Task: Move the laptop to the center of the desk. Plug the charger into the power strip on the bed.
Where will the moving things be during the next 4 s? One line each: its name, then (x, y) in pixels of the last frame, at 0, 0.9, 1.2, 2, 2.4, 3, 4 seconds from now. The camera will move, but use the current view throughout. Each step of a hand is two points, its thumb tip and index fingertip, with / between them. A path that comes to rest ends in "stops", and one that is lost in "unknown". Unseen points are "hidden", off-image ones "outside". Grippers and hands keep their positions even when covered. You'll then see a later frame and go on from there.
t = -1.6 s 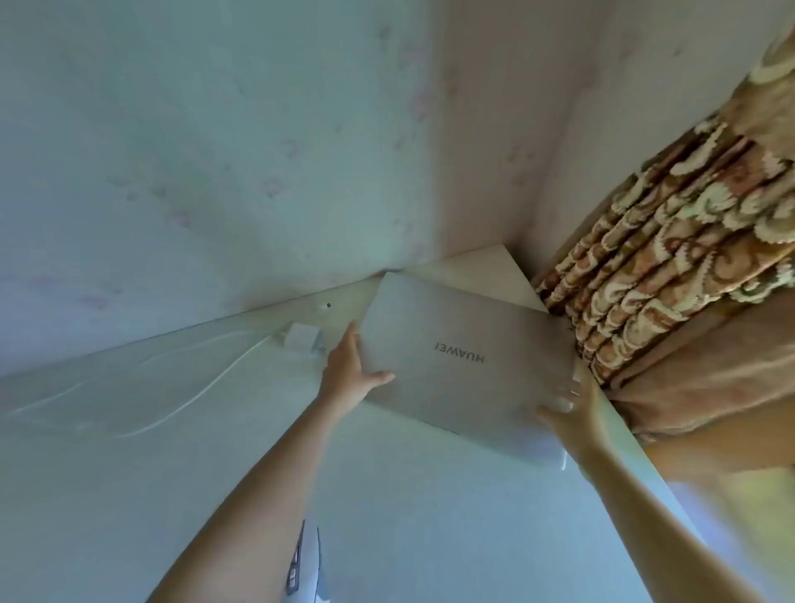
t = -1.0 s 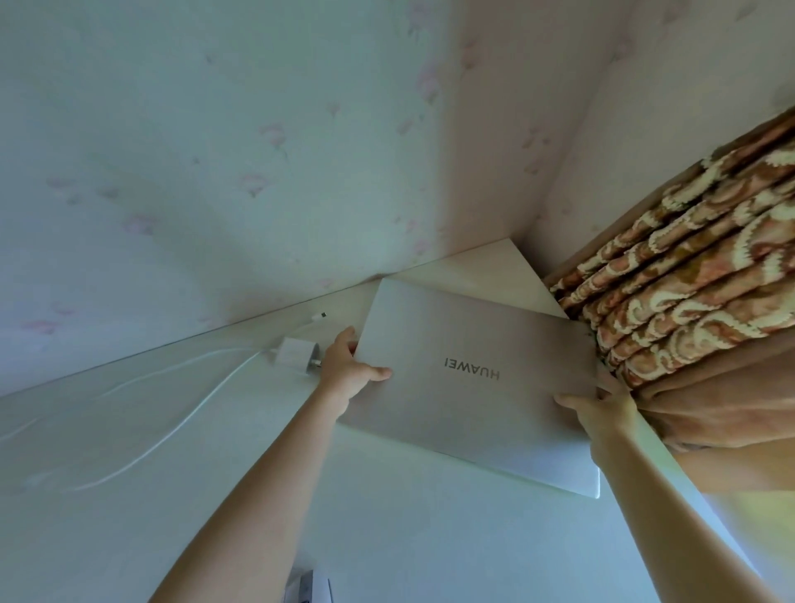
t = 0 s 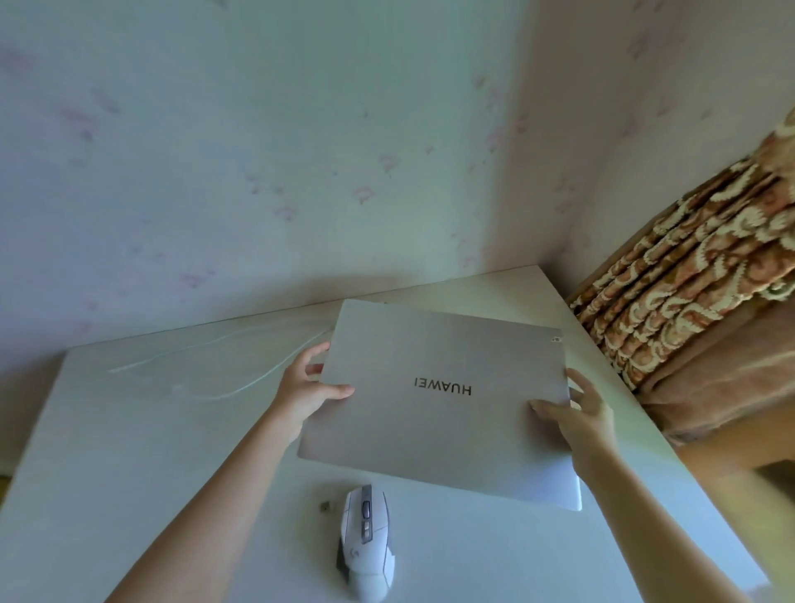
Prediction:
silver Huawei laptop: (443, 394) (198, 578) (214, 586) (200, 593) (200, 593) (200, 593) hidden
white charger with cable: (357, 332) (357, 332) (357, 332) (357, 332) (357, 332) (334, 341) outside
left hand: (353, 396)/(333, 346) outside outside (137, 580)/(134, 520) (243, 388)/(233, 351) (223, 395)/(248, 374) outside
right hand: (531, 407)/(558, 370) (250, 601)/(290, 526) outside/(288, 544) (213, 585)/(235, 521) (332, 361)/(352, 325) (321, 355)/(333, 329) outside

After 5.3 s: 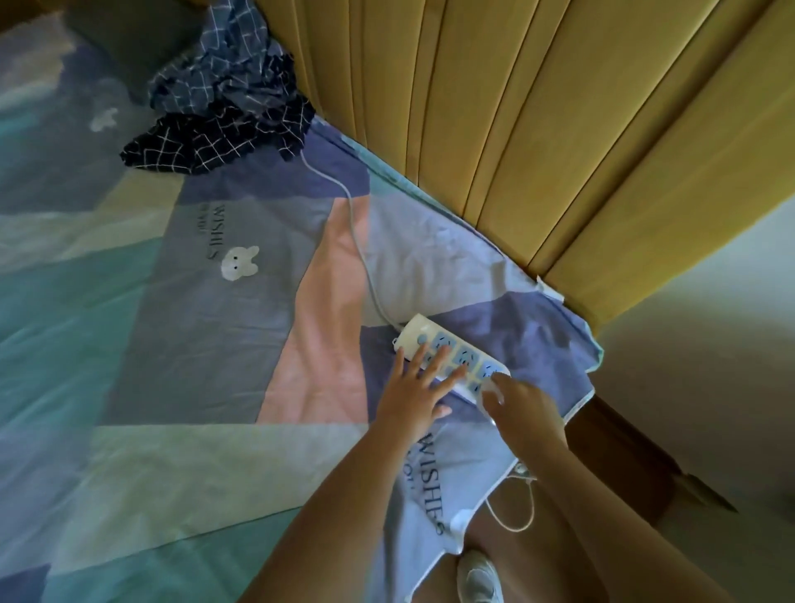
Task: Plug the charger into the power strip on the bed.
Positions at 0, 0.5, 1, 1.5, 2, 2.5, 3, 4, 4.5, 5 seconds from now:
white charger with cable: (492, 394) (474, 401) (488, 399) (487, 400) (476, 393) (471, 391) (491, 392) (476, 389) (495, 429) (505, 413)
left hand: (435, 432)/(450, 382) (441, 420)/(457, 369) (446, 417)/(459, 365) (464, 385)/(466, 352) (461, 404)/(478, 358) (458, 405)/(466, 365) (479, 402)/(474, 373) (446, 422)/(462, 362) (494, 423)/(531, 400) (776, 519)/outside
right hand: (489, 387)/(491, 378) (470, 395)/(470, 401) (484, 390)/(485, 396) (491, 392)/(484, 374) (472, 395)/(483, 368) (472, 388)/(480, 366) (495, 387)/(498, 373) (468, 397)/(477, 394) (551, 486)/(550, 423) outside

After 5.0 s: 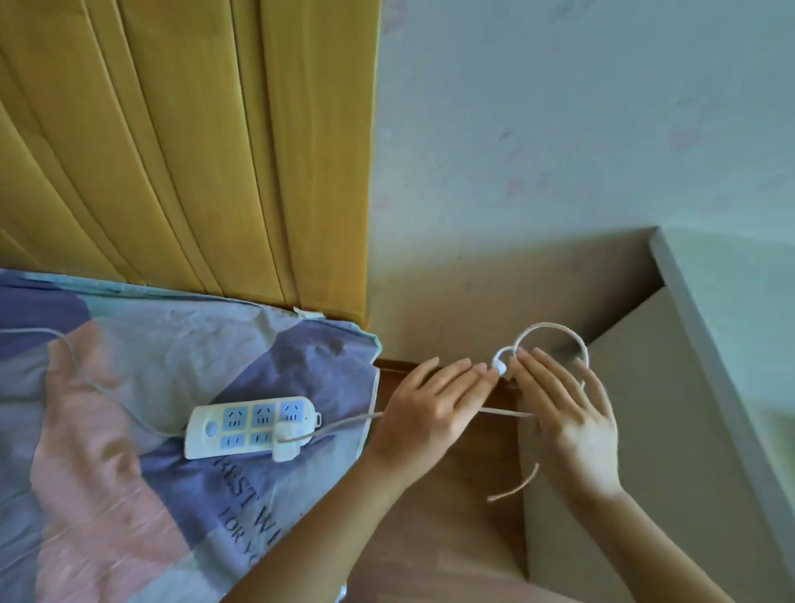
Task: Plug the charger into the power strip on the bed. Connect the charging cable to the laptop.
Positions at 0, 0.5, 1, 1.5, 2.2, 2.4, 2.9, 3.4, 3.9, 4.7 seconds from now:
white charger with cable: (288, 440) (354, 438) (438, 446) (396, 448) (408, 445) (438, 447) (406, 448) (434, 467) (437, 463) (647, 408)
left hand: (465, 385)/(492, 372) (718, 364)/(739, 329) outside (784, 272)/(735, 290) (790, 191)/outside outside outside outside outside outside
right hand: (545, 391)/(518, 360) outside/(746, 357) (750, 333)/outside (768, 373)/(787, 330) (715, 497)/(731, 428) (714, 494)/(727, 420) outside outside outside outside

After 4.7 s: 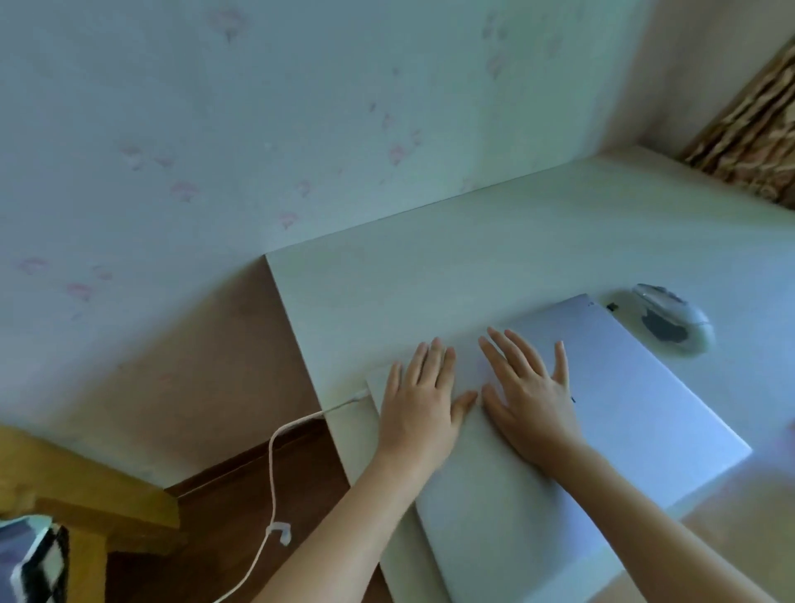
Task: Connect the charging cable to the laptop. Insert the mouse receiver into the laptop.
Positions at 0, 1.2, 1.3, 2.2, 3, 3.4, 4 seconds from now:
small USB mouse receiver: (612, 307) (625, 304) (621, 303) (617, 314) (629, 324) (634, 324) (643, 316)
left hand: (469, 392)/(448, 365) (599, 292)/(586, 286) (598, 290)/(583, 284) (594, 287)/(577, 284) (616, 343)/(601, 313) stops
right hand: (485, 387)/(483, 344) (632, 304)/(618, 291) (630, 302)/(616, 288) (624, 309)/(608, 293) (628, 325)/(617, 298) (637, 320)/(619, 299) (639, 317)/(678, 312)

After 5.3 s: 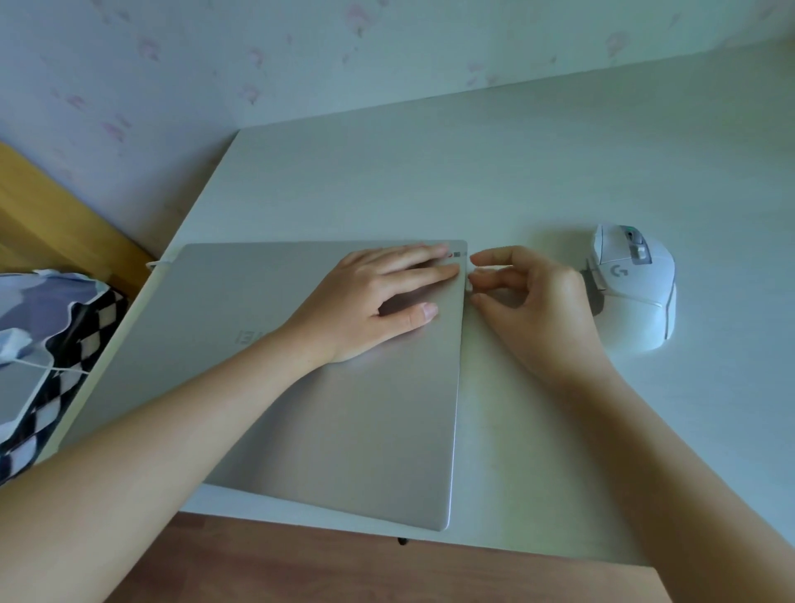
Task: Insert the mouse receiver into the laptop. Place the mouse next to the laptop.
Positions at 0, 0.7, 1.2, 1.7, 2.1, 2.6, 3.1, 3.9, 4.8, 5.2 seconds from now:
white wireless mouse: (631, 285) (631, 285) (631, 285) (631, 285) (607, 278) (572, 279) (592, 294) (529, 332) outside outside
left hand: (431, 298)/(451, 260) (414, 333)/(421, 287) (404, 327)/(413, 277) (528, 318)/(523, 269) (551, 303)/(544, 242) (624, 280)/(515, 150) (502, 261)/(468, 188) (464, 351)/(450, 322) unknown
right hand: (476, 291)/(472, 261) (428, 346)/(443, 313) (413, 334)/(430, 272) (590, 312)/(606, 257) (605, 279)/(604, 240) (616, 254)/(546, 224) (599, 258)/(607, 236) (508, 364)/(526, 328) unknown

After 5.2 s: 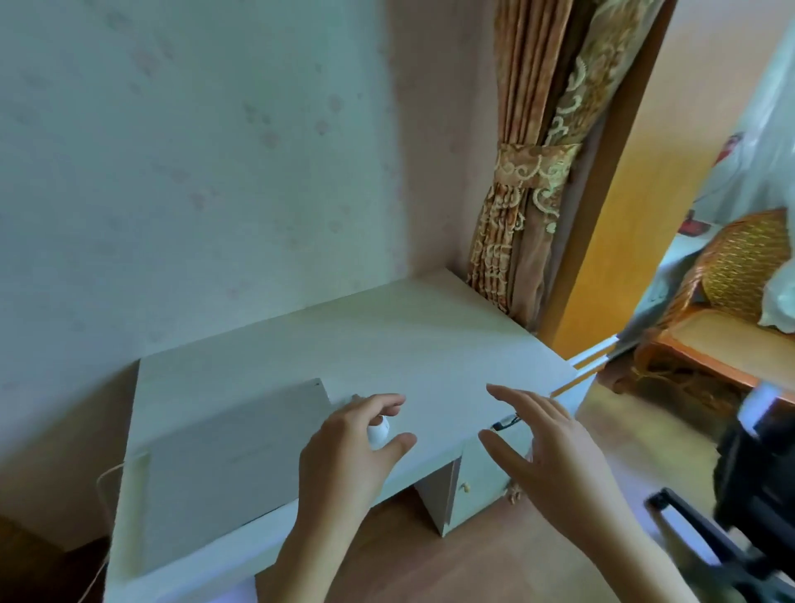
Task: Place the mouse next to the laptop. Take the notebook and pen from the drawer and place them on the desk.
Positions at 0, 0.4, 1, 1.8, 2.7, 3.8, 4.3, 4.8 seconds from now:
left hand: (415, 434)/(408, 400) (452, 513)/(456, 471) outside unknown
right hand: (480, 433)/(484, 380) (536, 571)/(551, 507) outside unknown

